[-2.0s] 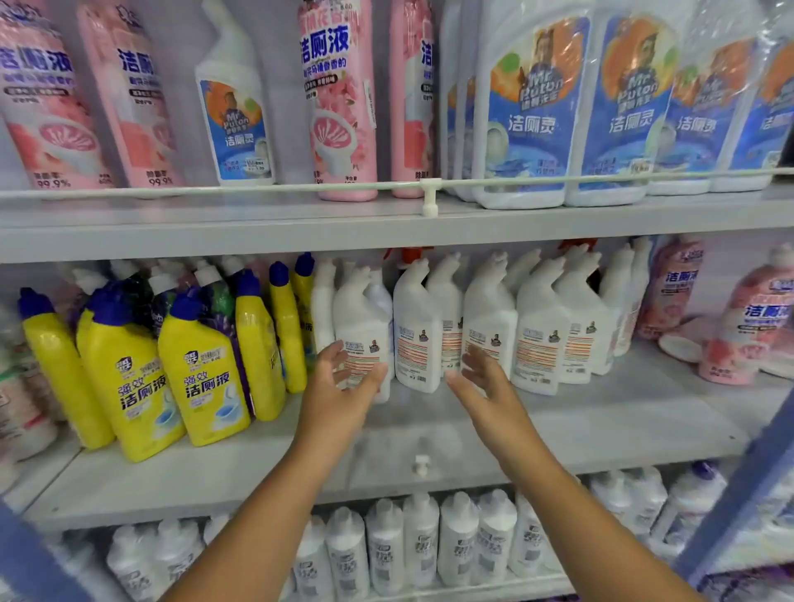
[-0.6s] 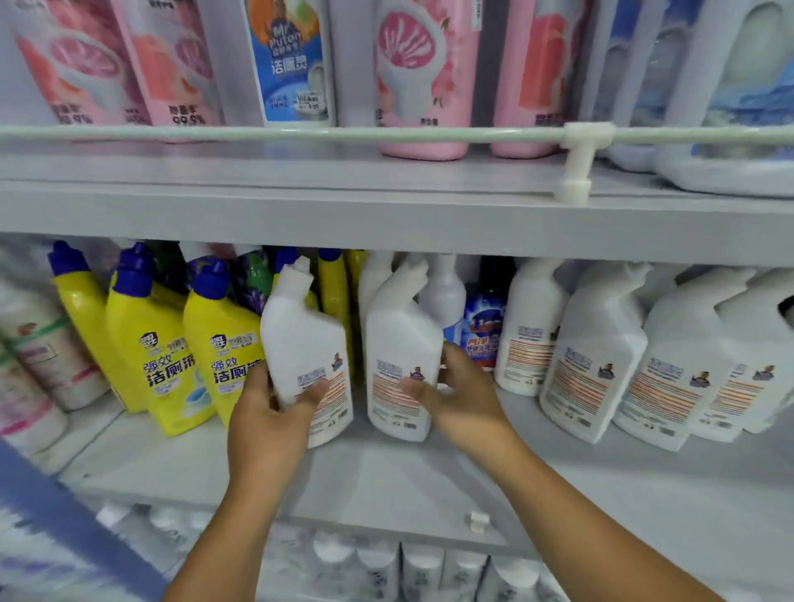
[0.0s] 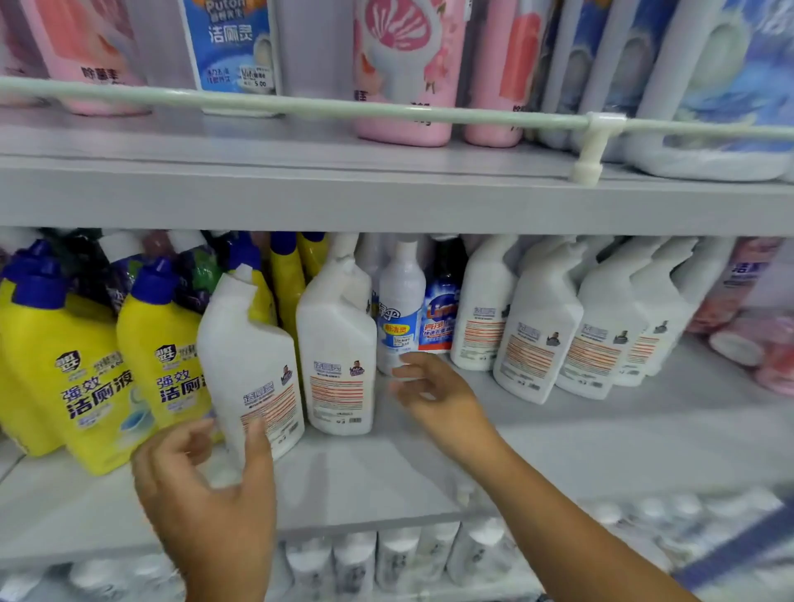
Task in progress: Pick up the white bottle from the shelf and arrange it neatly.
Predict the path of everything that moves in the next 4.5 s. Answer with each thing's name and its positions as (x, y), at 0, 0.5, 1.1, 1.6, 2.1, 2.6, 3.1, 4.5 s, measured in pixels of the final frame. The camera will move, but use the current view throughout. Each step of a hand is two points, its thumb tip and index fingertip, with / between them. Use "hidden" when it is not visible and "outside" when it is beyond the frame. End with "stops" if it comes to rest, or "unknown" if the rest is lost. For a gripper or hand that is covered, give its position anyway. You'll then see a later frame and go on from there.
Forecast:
white angled-neck bottle: (484, 304) (484, 304) (473, 335) (363, 387) (363, 393) stops
white angled-neck bottle: (540, 325) (546, 325) (550, 335) (424, 332) (420, 326) stops
white angled-neck bottle: (604, 323) (604, 323) (604, 323) (604, 323) (604, 323) (604, 323) hidden (524, 319)
blue spray bottle with red trigger: (440, 304) (440, 304) (440, 304) (440, 304) (440, 304) (448, 315) (570, 372) (733, 370)
left hand: (267, 416)/(224, 419) (482, 318)/(461, 296) (489, 337)/(464, 327) (389, 388)/(371, 385) (484, 396)/(462, 377) (467, 372)/(451, 348) (566, 403)/(550, 343) (560, 304)/(512, 251)
right hand: (391, 385)/(396, 362) (539, 351)/(559, 333) (544, 353)/(554, 337) (434, 349)/(424, 326) (471, 266)/(473, 259) (448, 277)/(459, 269) (597, 348)/(608, 325) (769, 357)/(766, 326)

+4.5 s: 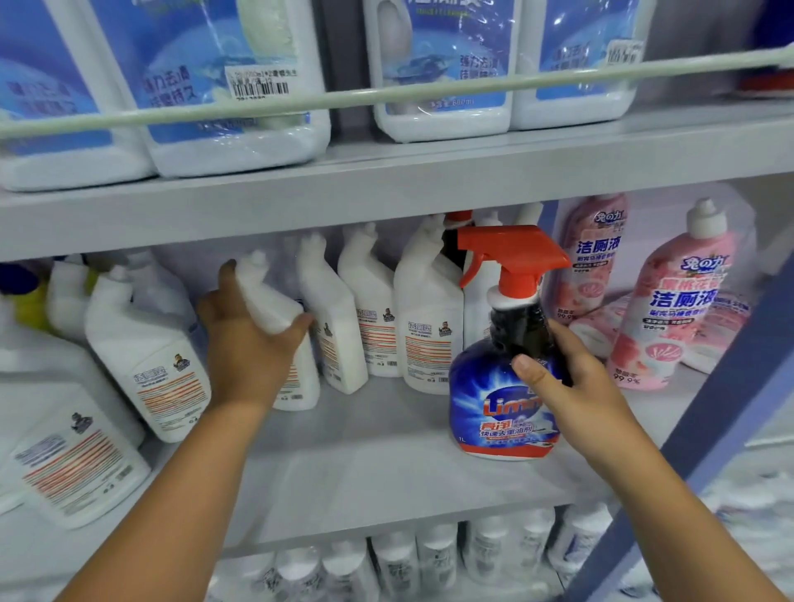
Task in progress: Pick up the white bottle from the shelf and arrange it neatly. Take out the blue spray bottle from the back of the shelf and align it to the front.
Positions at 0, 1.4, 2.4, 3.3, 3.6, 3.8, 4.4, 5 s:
white angled-neck bottle: (279, 335) (265, 355) (239, 341) stops
white angled-neck bottle: (479, 295) (478, 298) (331, 342) stops
blue spray bottle with red trigger: (506, 372) (562, 330) (562, 330) (562, 330) (562, 330) (562, 330) (562, 330) (565, 362)
blue spray bottle with red trigger: (455, 242) (455, 242) (455, 242) (439, 296) (451, 300) (436, 313) (380, 374) (426, 409)
left hand: (310, 316)/(236, 266) (267, 335)/(241, 323) (238, 342)/(219, 319) (310, 414)/(306, 401) (309, 426)/(311, 413) (325, 433)/(320, 424) (410, 382)/(396, 337) (452, 422)/(412, 359)
right hand: (516, 357)/(520, 320) (452, 274)/(489, 251) (298, 354)/(334, 291) (446, 239)/(459, 249) (442, 246)/(459, 240) (415, 238)/(450, 252) (410, 329)/(427, 313) (545, 328)/(573, 310)

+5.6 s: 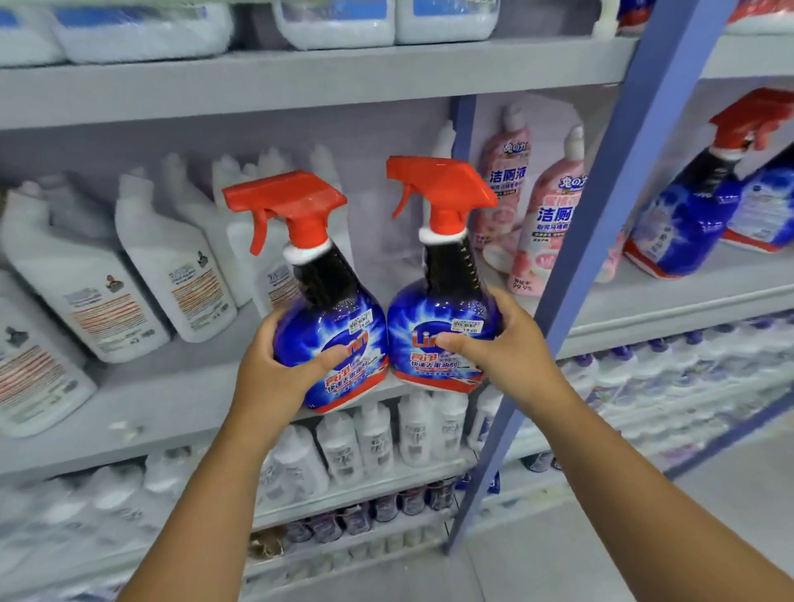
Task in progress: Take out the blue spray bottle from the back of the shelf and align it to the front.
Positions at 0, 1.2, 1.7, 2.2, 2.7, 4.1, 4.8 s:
blue spray bottle with red trigger: (443, 304) outside (773, 212) (704, 229) (719, 229) stops
blue spray bottle with red trigger: (329, 323) (746, 301) (616, 241) (594, 253) (556, 270) stops
blue spray bottle with red trigger: (763, 205) (763, 205) (763, 205) (763, 205) (763, 205) (760, 215) outside
blue spray bottle with red trigger: hidden (767, 195) (767, 195) (767, 195) (767, 195) outside outside
left hand: (346, 351)/(308, 305) (777, 329)/(757, 285) (652, 258)/(622, 226) (646, 263)/(597, 231) (792, 217)/(785, 217) (751, 197)/(764, 185) outside
right hand: (439, 345)/(460, 299) outside (749, 249)/(750, 208) (689, 266)/(679, 230) outside outside outside

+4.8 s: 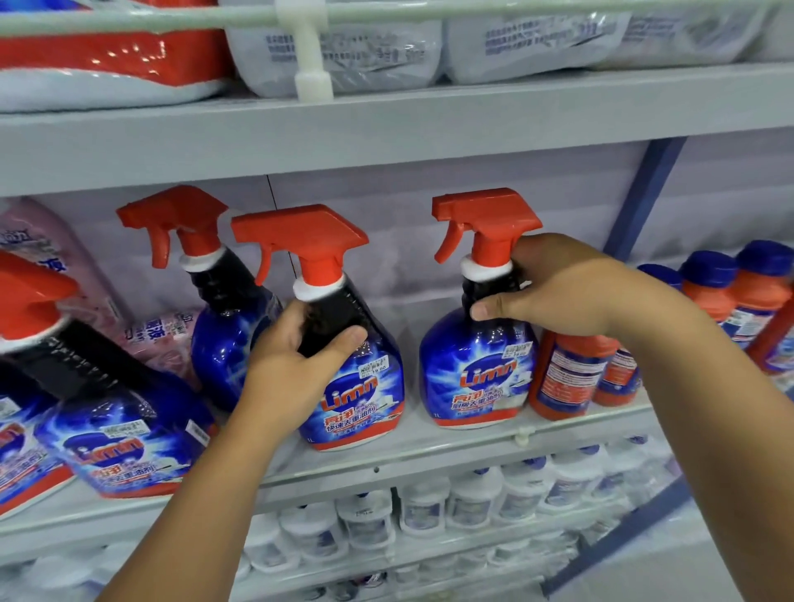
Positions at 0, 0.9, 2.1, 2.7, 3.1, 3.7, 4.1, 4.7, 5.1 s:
blue spray bottle with red trigger: (112, 407) (112, 407) (112, 407) (83, 409) (65, 411) (79, 400) (83, 402) (85, 403) (91, 404)
blue spray bottle with red trigger: (231, 323) (231, 323) (231, 323) (220, 333) (223, 367) (214, 384) stops
blue spray bottle with red trigger: (347, 357) (368, 364) (350, 376) stops
blue spray bottle with red trigger: (479, 338) (480, 343) (502, 337) stops
left hand: (357, 329)/(348, 306) (373, 339)/(367, 319) (103, 402)/(84, 384) (88, 394)/(65, 356) (63, 396)/(48, 355) (71, 378)/(47, 338) (69, 381)/(50, 345) (68, 386)/(51, 346) (59, 391)/(43, 350)
right hand: (469, 309)/(473, 277) (472, 317)/(478, 279) (407, 384)/(401, 385) (183, 296)/(196, 262) (175, 322)/(225, 311) (157, 340)/(222, 316) (166, 364)/(210, 308) (167, 363)/(215, 311) (165, 362)/(221, 316)

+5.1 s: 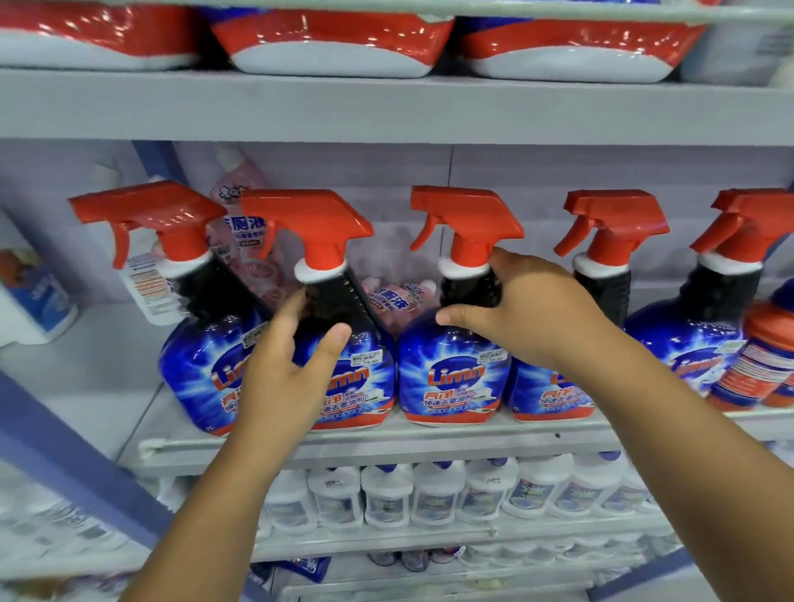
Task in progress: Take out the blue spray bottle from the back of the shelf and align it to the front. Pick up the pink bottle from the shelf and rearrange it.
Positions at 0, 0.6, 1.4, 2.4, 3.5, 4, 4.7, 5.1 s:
blue spray bottle with red trigger: (345, 341) (333, 346) (333, 346) (457, 347) (482, 336) stops
blue spray bottle with red trigger: (208, 341) (221, 341) (229, 341) (309, 345) (225, 346) (222, 352) (354, 302) (379, 308)
blue spray bottle with red trigger: (455, 338) (444, 342) (462, 256) stops
pink toilet cleaner bottle: (399, 304) (399, 304) (399, 304) (399, 304) (389, 333) (367, 327) (381, 394) (400, 401)
pink toilet cleaner bottle: (282, 295) (282, 295) (282, 295) (282, 295) (282, 295) (282, 295) (282, 295) (342, 287)
left hand: (339, 324)/(325, 288) (229, 337)/(192, 299) (229, 337)/(197, 301) (308, 352)/(289, 297) (215, 355)/(181, 312) (210, 354)/(168, 308) (341, 349)/(325, 282) (334, 283)/(330, 260)
right hand: (436, 310)/(468, 277) (432, 308)/(464, 288) (445, 288)/(480, 251) (440, 304)/(459, 269) (363, 313)/(407, 303) (333, 320)/(347, 315) (329, 443)/(375, 391) (364, 486)/(395, 413)

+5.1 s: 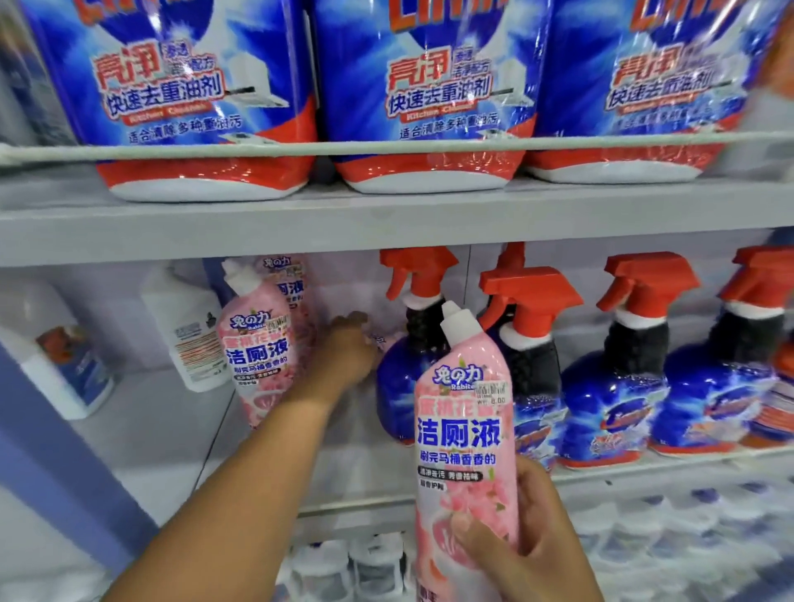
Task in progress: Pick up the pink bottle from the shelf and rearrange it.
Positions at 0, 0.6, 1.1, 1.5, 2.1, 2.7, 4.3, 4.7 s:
pink toilet cleaner bottle: (465, 459) (464, 462) (445, 464) (425, 523) outside outside outside hidden
pink toilet cleaner bottle: (378, 344) (360, 302) (337, 340) (279, 421) outside outside hidden hidden
left hand: (372, 341)/(364, 318) (386, 320)/(348, 293) (377, 339)/(323, 304) (357, 439)/(272, 353) outside outside outside (368, 421)/(367, 407)
right hand: (453, 552)/(465, 473) (450, 557)/(461, 480) (429, 543)/(443, 467) (398, 584)/(424, 508) outside outside (221, 566)/(250, 539) (540, 444)/(533, 424)

